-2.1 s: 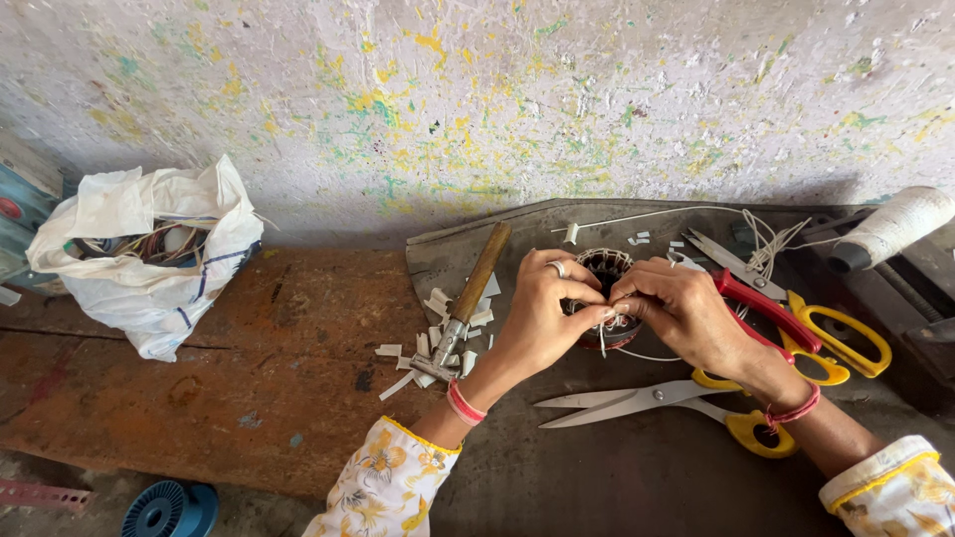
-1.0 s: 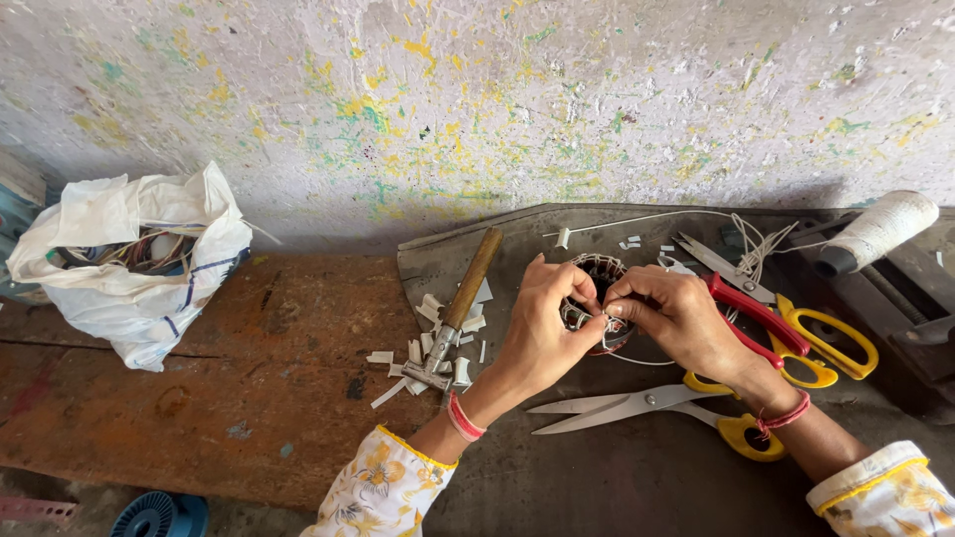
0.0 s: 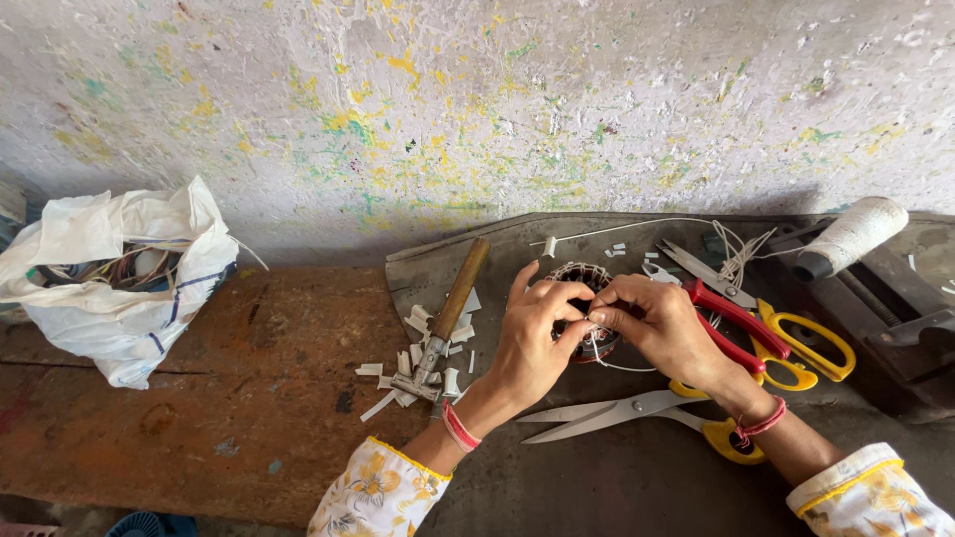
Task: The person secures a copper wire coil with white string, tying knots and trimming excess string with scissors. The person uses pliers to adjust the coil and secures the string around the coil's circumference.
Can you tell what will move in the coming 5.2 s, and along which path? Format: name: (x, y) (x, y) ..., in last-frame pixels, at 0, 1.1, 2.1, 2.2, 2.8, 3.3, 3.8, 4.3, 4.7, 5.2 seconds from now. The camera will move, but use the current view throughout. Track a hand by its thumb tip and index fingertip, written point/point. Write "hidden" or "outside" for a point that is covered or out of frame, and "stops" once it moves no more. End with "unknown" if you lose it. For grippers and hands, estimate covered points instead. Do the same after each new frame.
left hand: (592, 320)/(588, 294) (593, 320)/(585, 318) (579, 304)/(584, 286) (575, 312)/(585, 302) (567, 319)/(559, 317) (565, 334)/(576, 298) (566, 332)/(565, 331) (544, 348)/(542, 347) (573, 345)/(588, 345) (560, 303)/(568, 319)
right hand: (596, 316)/(598, 308) (595, 335)/(593, 312) (599, 332)/(595, 320) (599, 329)/(595, 316) (608, 327)/(588, 312) (605, 317)/(595, 304) (603, 324)/(599, 312) (618, 321)/(605, 310) (605, 323)/(603, 314) (607, 340)/(601, 331)

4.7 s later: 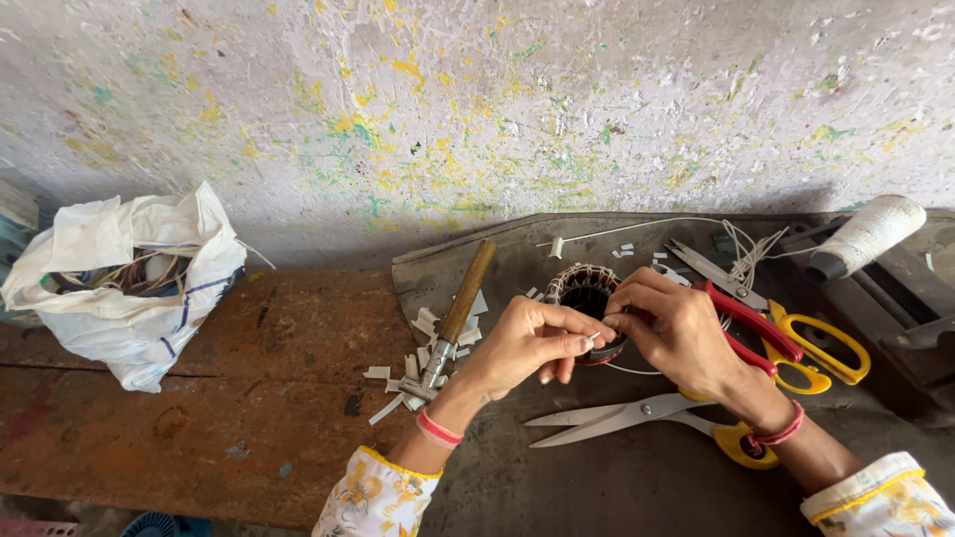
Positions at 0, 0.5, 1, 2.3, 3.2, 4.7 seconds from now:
white string: (595, 337) (587, 329) (592, 328) (575, 322) (581, 332) (579, 324)
left hand: (582, 343)/(597, 343) (569, 301)/(578, 317) (568, 300)/(571, 316) (548, 281)/(533, 272) (573, 315)/(565, 314) (574, 316)/(584, 325)
right hand: (615, 320)/(613, 311) (617, 338)/(610, 329) (617, 329)/(615, 320) (603, 328)/(601, 329) (600, 322)/(596, 324) (594, 337)/(588, 334)

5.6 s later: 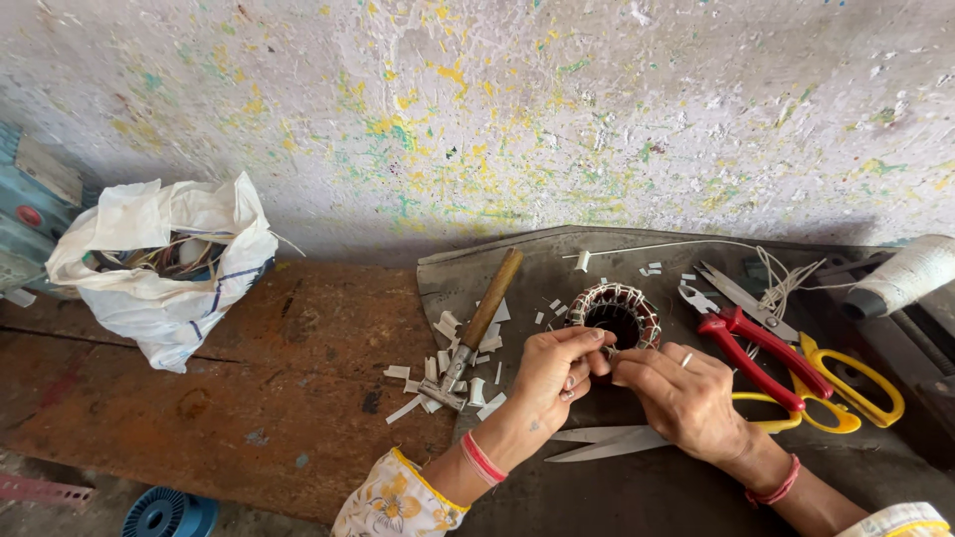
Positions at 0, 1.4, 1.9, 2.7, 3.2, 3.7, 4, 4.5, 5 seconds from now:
left hand: (596, 335)/(608, 341) (611, 344)/(623, 336) (610, 339)/(619, 341) (584, 315)/(593, 325) (586, 317)/(596, 324) (594, 326)/(598, 334) (587, 319)/(592, 332) (585, 312)/(583, 327) (597, 357)/(601, 343)
right hand: (637, 378)/(618, 370) (647, 364)/(627, 351) (638, 358)/(638, 350) (643, 368)/(635, 371) (615, 369)/(614, 348) (619, 343)/(625, 334) (620, 353)/(627, 342) (625, 370)/(607, 355) (626, 362)/(623, 353)

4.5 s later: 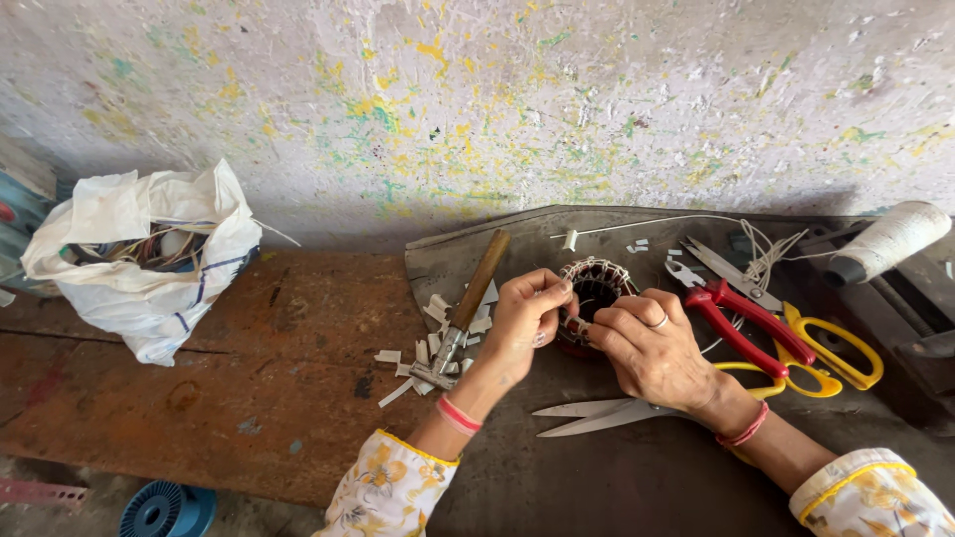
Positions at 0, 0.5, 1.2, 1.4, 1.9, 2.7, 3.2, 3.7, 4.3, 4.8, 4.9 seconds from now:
white string: (577, 322) (589, 325) (586, 325) (581, 322) (580, 324) (595, 326) (594, 322) (610, 327) (604, 323) stops
left hand: (566, 287)/(564, 302) (578, 329)/(581, 316) (560, 314)/(568, 306) (562, 312)/(566, 308) (565, 320)/(570, 311) (581, 308)/(592, 319) (582, 312)/(594, 317) (601, 329)/(610, 323) (596, 324)/(604, 321) stops
right hand: (605, 341)/(588, 327) (606, 334)/(602, 324) (596, 344)/(596, 333) (594, 352)/(588, 339) (602, 345)/(588, 341) (608, 339)/(609, 331) (615, 347)/(602, 330) (607, 322)/(609, 315) (625, 323)/(612, 288) (607, 339)/(603, 308) (602, 342)/(602, 306)

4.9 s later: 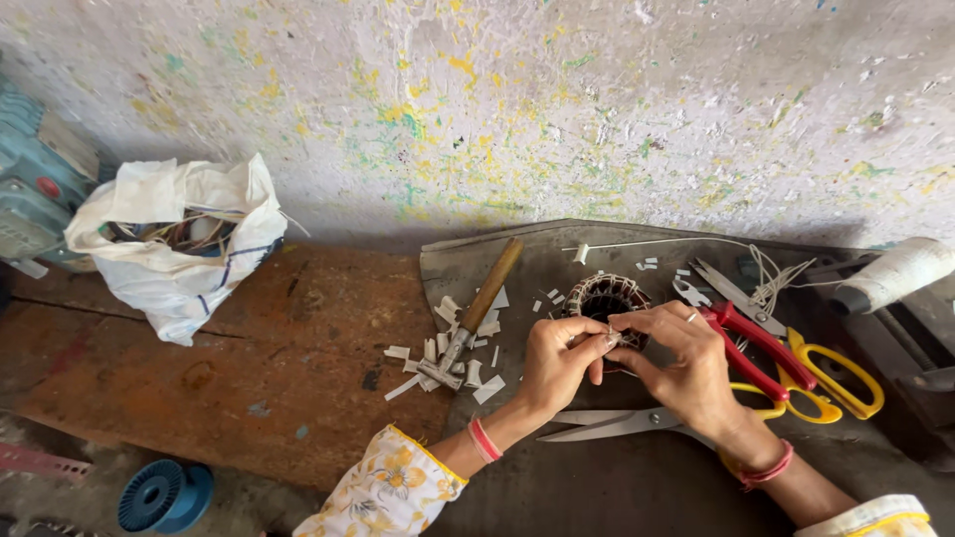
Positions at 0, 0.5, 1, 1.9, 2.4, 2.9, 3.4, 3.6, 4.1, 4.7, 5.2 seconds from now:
copper wire coil: (609, 319) (607, 320) (605, 318) (617, 311) (618, 307) stops
white string: (615, 337) (610, 333) (607, 341) (622, 323) (623, 322) (630, 309) (619, 307) (619, 318) (629, 308) (615, 312) (624, 317)
left hand: (611, 336)/(616, 339) (609, 336)/(606, 346) (593, 350)/(594, 345) (622, 358)/(608, 312) (608, 348)/(615, 317) (629, 323)/(623, 309) (603, 299)/(600, 298) (598, 321)/(618, 280) (620, 314)/(615, 313) (599, 301)/(596, 297) (626, 282)/(623, 287)
right hand: (617, 354)/(619, 318) (610, 349)/(626, 325) (617, 339)/(621, 327) (639, 327)/(640, 316) (636, 323)/(638, 310) (635, 313)/(636, 301) (636, 317)/(635, 306) (633, 316)/(635, 303) (632, 314)/(633, 303) (633, 318)/(635, 309) (630, 325)/(636, 317)

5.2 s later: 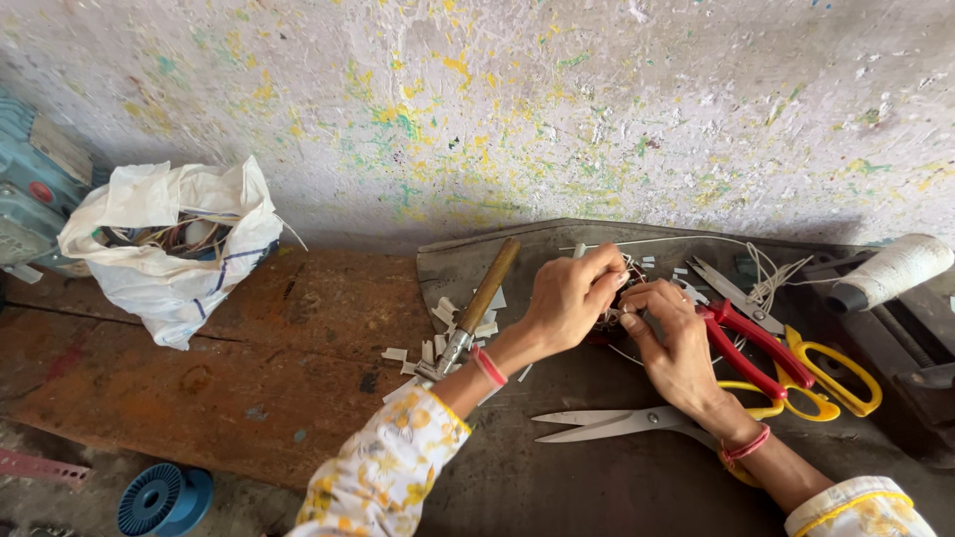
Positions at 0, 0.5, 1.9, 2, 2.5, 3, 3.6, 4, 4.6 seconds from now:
left hand: (619, 275)/(615, 280) (635, 262)/(629, 262) (599, 288)/(593, 302) (592, 294)/(596, 296) (597, 307)/(595, 302) (598, 306)/(607, 311) (611, 318)/(615, 309) (608, 311)/(611, 306) (605, 313)/(607, 311)
right hand: (623, 317)/(629, 309) (638, 324)/(626, 310) (645, 342)/(620, 326) (644, 339)/(621, 323) (646, 340)/(619, 320) (642, 339)/(619, 322) (625, 309)/(621, 302) (623, 311)/(615, 280) (627, 315)/(624, 297)

